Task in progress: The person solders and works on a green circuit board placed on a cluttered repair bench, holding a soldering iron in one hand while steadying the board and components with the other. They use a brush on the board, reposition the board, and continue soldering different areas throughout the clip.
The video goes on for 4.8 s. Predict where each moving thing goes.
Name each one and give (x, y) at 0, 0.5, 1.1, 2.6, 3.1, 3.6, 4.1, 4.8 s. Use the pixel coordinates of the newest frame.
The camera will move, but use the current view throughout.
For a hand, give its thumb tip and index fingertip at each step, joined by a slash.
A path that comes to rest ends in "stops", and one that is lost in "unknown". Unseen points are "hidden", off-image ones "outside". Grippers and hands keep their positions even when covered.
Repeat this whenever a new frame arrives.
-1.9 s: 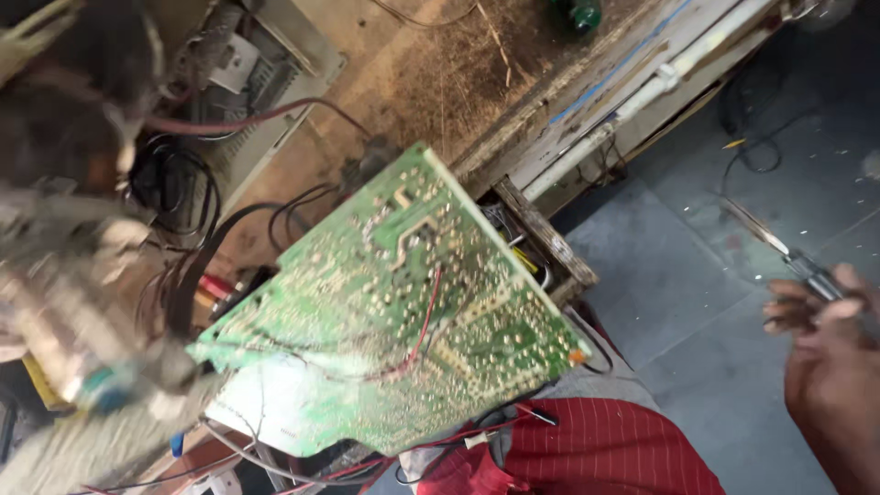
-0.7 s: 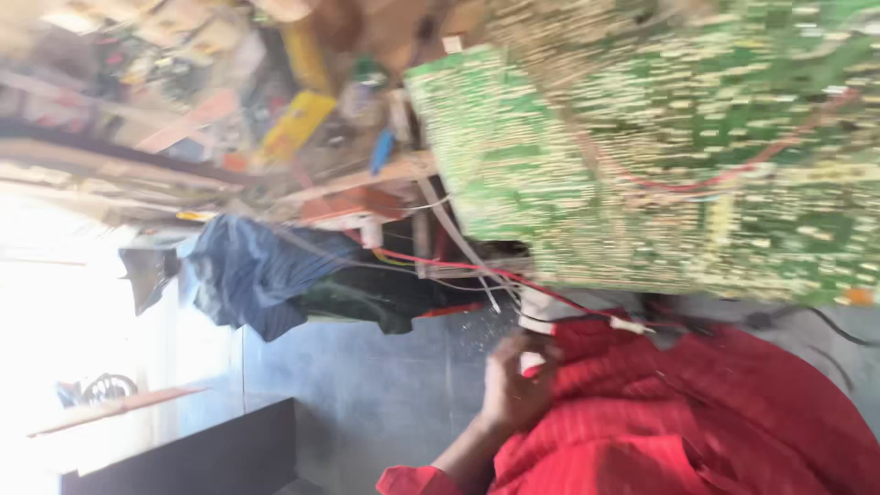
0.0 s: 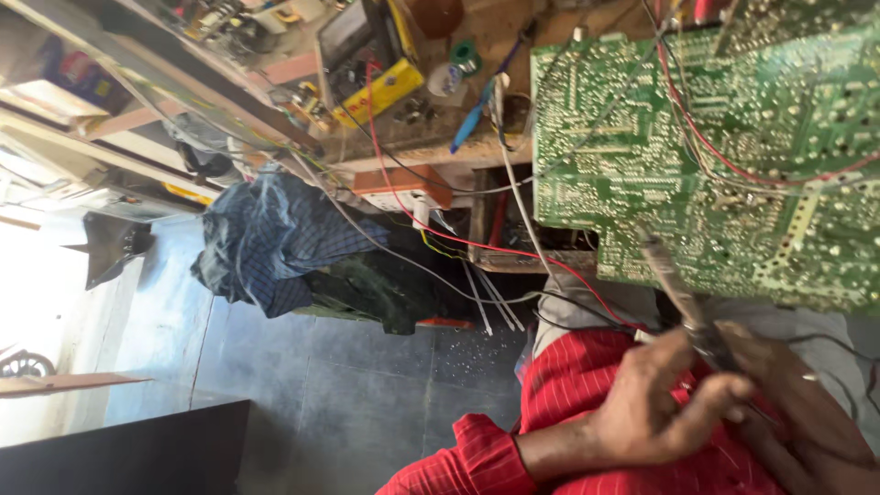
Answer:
black-handled soldering iron: (694, 323) (692, 315) (556, 310) (615, 282) (597, 288) (588, 288) (599, 279) (588, 282)
left hand: (727, 390)/(733, 370) (720, 351)/(723, 315) (624, 366)/(611, 340) (728, 349)/(684, 311) (708, 348)/(684, 311) (697, 349)/(678, 312) (706, 344)/(681, 306) (697, 343)/(681, 307)
right hand: (744, 405)/(740, 349) (824, 480)/(798, 429) outside (754, 227)/(741, 204) (732, 258)/(718, 236) (737, 265)/(723, 243) (745, 205)/(736, 186) (823, 187)/(810, 169)

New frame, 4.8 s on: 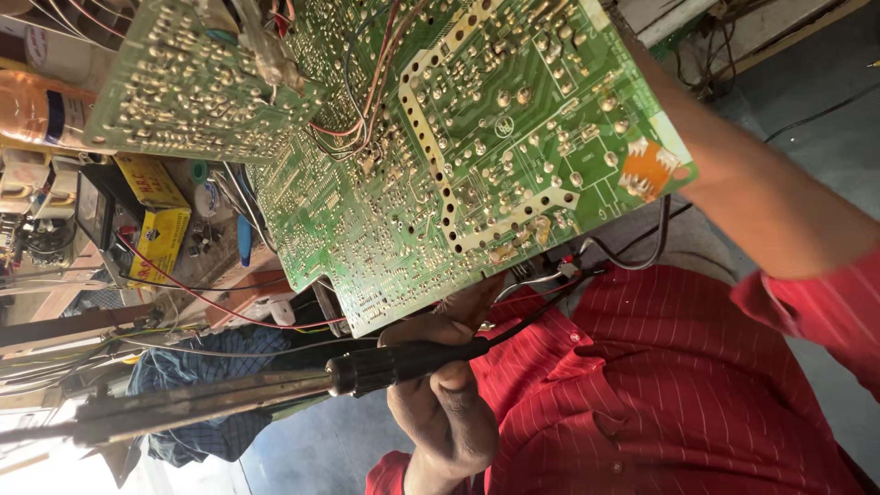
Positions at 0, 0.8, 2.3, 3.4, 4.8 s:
black-handled soldering iron: (338, 375) (501, 250) (657, 261) (665, 240) (662, 239)
green-handled wire cutters: hidden outside (837, 275) (697, 215) (725, 205)
left hand: (458, 372)/(455, 326) (533, 281)/(542, 257) (658, 298)/(655, 287) (657, 264)/(672, 247) (651, 265)/(662, 241)
right hand: (566, 104)/(555, 87) outside/(862, 77) (820, 302)/(807, 267) (766, 257)/(742, 175) (798, 241)/(771, 168)

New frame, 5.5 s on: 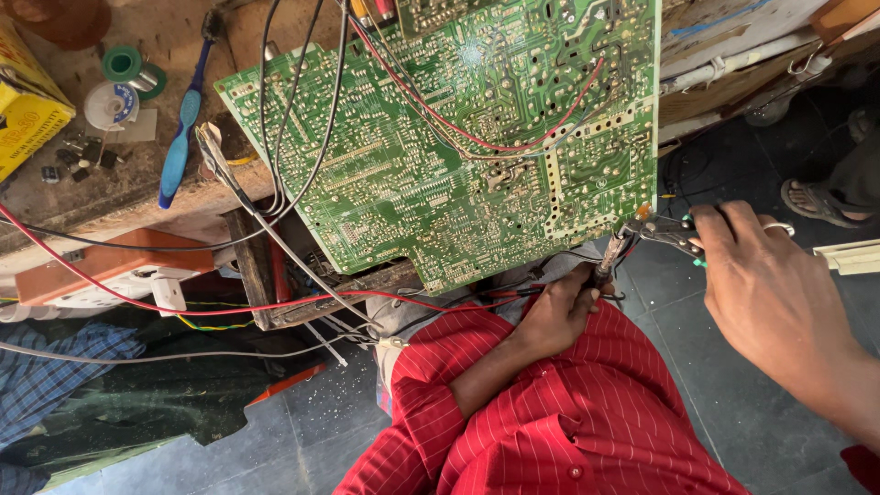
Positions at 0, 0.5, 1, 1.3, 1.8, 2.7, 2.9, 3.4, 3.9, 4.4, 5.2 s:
right hand: (724, 265)/(717, 213) (728, 260)/(712, 205) (722, 247)/(711, 209) (720, 246)/(710, 210) (724, 257)/(707, 205) (730, 248)/(721, 228) (729, 255)/(714, 215) (721, 253)/(720, 234) (716, 248)/(713, 234) (714, 252)/(717, 240) (731, 259)/(723, 208)

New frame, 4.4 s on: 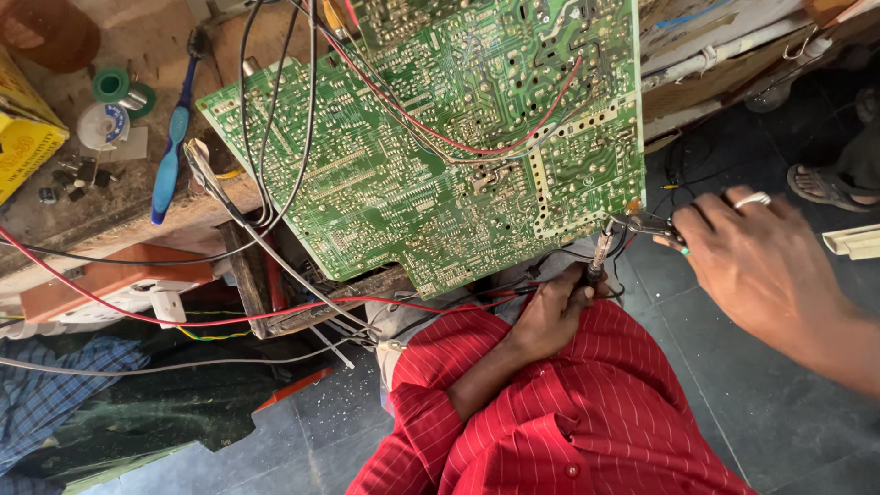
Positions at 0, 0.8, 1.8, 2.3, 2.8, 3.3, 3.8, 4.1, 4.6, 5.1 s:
green-handled wire cutters: (664, 230) (667, 223) (677, 217) (669, 222) stops
right hand: (706, 246)/(708, 233) (722, 252)/(711, 201) (728, 235)/(717, 206) (731, 243)/(710, 196) (713, 238)/(701, 198) (729, 228)/(723, 216) (726, 242)/(704, 200) (714, 237)/(708, 211) (732, 237)/(708, 199) (723, 223)/(730, 222)

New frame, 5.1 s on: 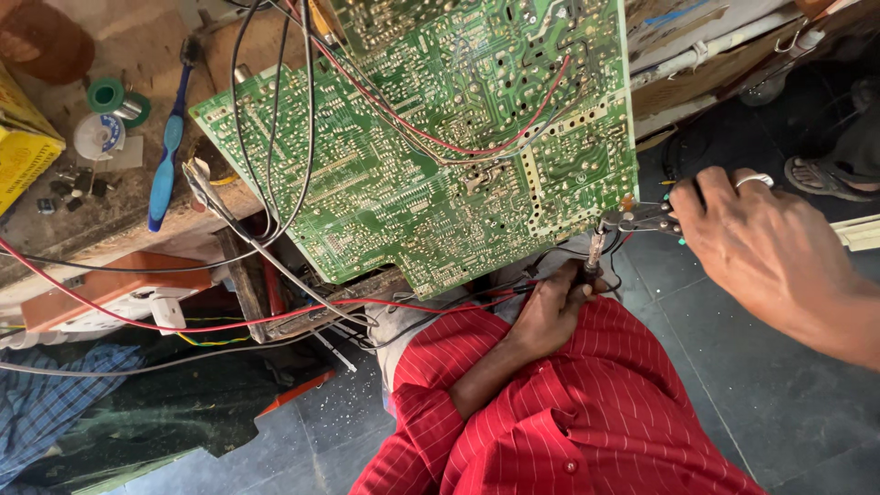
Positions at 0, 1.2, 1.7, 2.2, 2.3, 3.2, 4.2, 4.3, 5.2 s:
black-handled soldering iron: (591, 265) (595, 273) (611, 287) (422, 249) (418, 243) (142, 102) (208, 89) (211, 99) (141, 114)
green-handled wire cutters: (660, 217) (833, 77) outside hidden hidden hidden hidden hidden hidden
grey cable with taped end: (256, 246) (256, 246) (256, 246) (256, 246) (256, 246) (251, 268) (283, 252) stops
left hand: (582, 286)/(591, 276) (588, 290)/(595, 275) (618, 332)/(618, 313) (487, 327)/(470, 317) (455, 335)/(442, 337) (188, 233)/(152, 217) (81, 129)/(27, 68) (67, 125)/(17, 71) (102, 152)/(87, 163)
right hand: (715, 216)/(721, 215) (759, 133)/(795, 146) outside unknown

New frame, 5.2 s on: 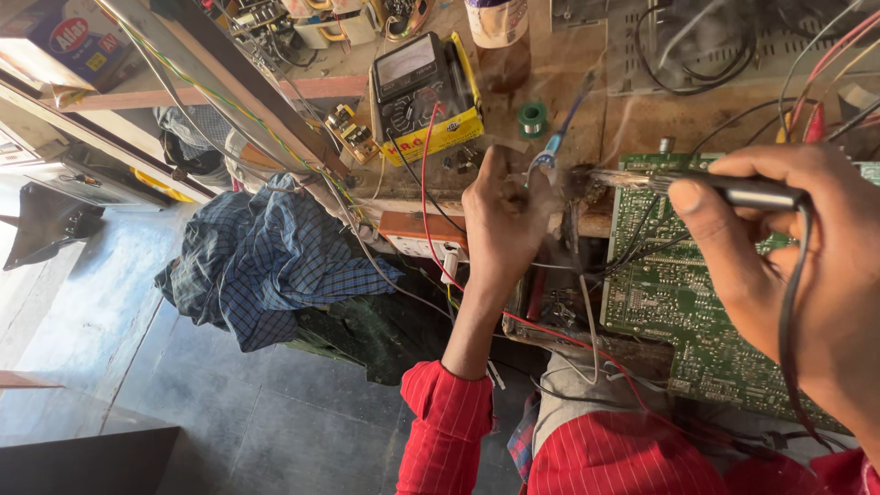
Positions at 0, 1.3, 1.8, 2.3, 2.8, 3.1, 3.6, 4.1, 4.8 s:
black-handled soldering iron: (667, 180) (770, 298) outside outside outside outside outside outside outside
small white and blue desoldering wick spool: (542, 168) (545, 189) outside outside outside outside outside outside outside
left hand: (541, 169)/(527, 172) (558, 207)/(537, 176) outside outside outside outside outside outside outside
right hand: (688, 198)/(727, 169) (822, 331)/outside outside outside outside outside outside outside outside

